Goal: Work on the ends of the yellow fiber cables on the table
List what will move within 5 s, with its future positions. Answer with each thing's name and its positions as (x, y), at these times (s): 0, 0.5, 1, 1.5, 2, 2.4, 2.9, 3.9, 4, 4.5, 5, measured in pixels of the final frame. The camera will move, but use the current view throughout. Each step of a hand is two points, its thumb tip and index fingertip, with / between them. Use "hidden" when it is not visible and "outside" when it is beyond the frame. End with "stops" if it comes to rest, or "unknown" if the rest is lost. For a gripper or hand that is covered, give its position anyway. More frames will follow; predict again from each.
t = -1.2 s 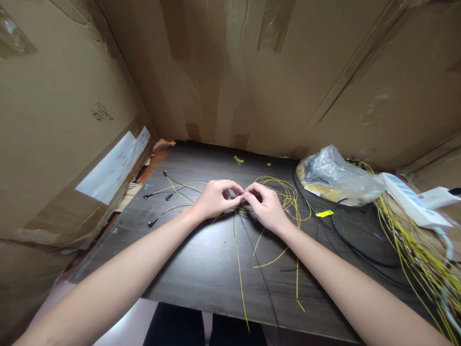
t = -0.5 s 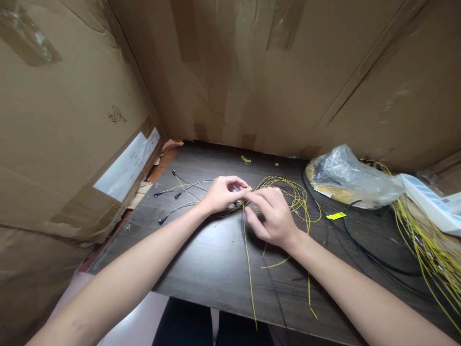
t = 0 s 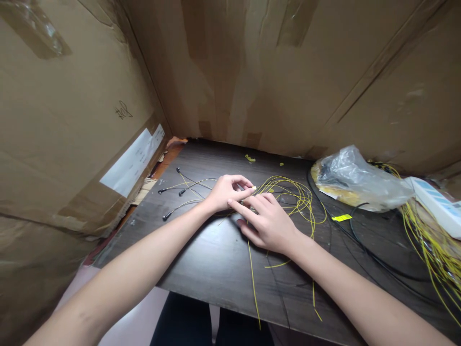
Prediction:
right hand: (240, 219)/(228, 201) (242, 217)/(230, 205) (259, 193)/(259, 198) (260, 190)/(260, 197) (259, 189)/(258, 196) (261, 187)/(262, 203) (260, 189)/(262, 201) (260, 190)/(261, 201) (260, 188)/(263, 203) (260, 189)/(258, 196) (255, 192)/(257, 195)

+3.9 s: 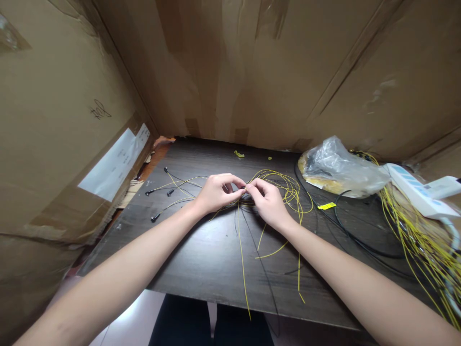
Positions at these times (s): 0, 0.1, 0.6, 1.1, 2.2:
right hand: (247, 185)/(249, 196) (248, 183)/(251, 198) (247, 184)/(247, 191) (243, 187)/(245, 190) (243, 189)/(245, 183)

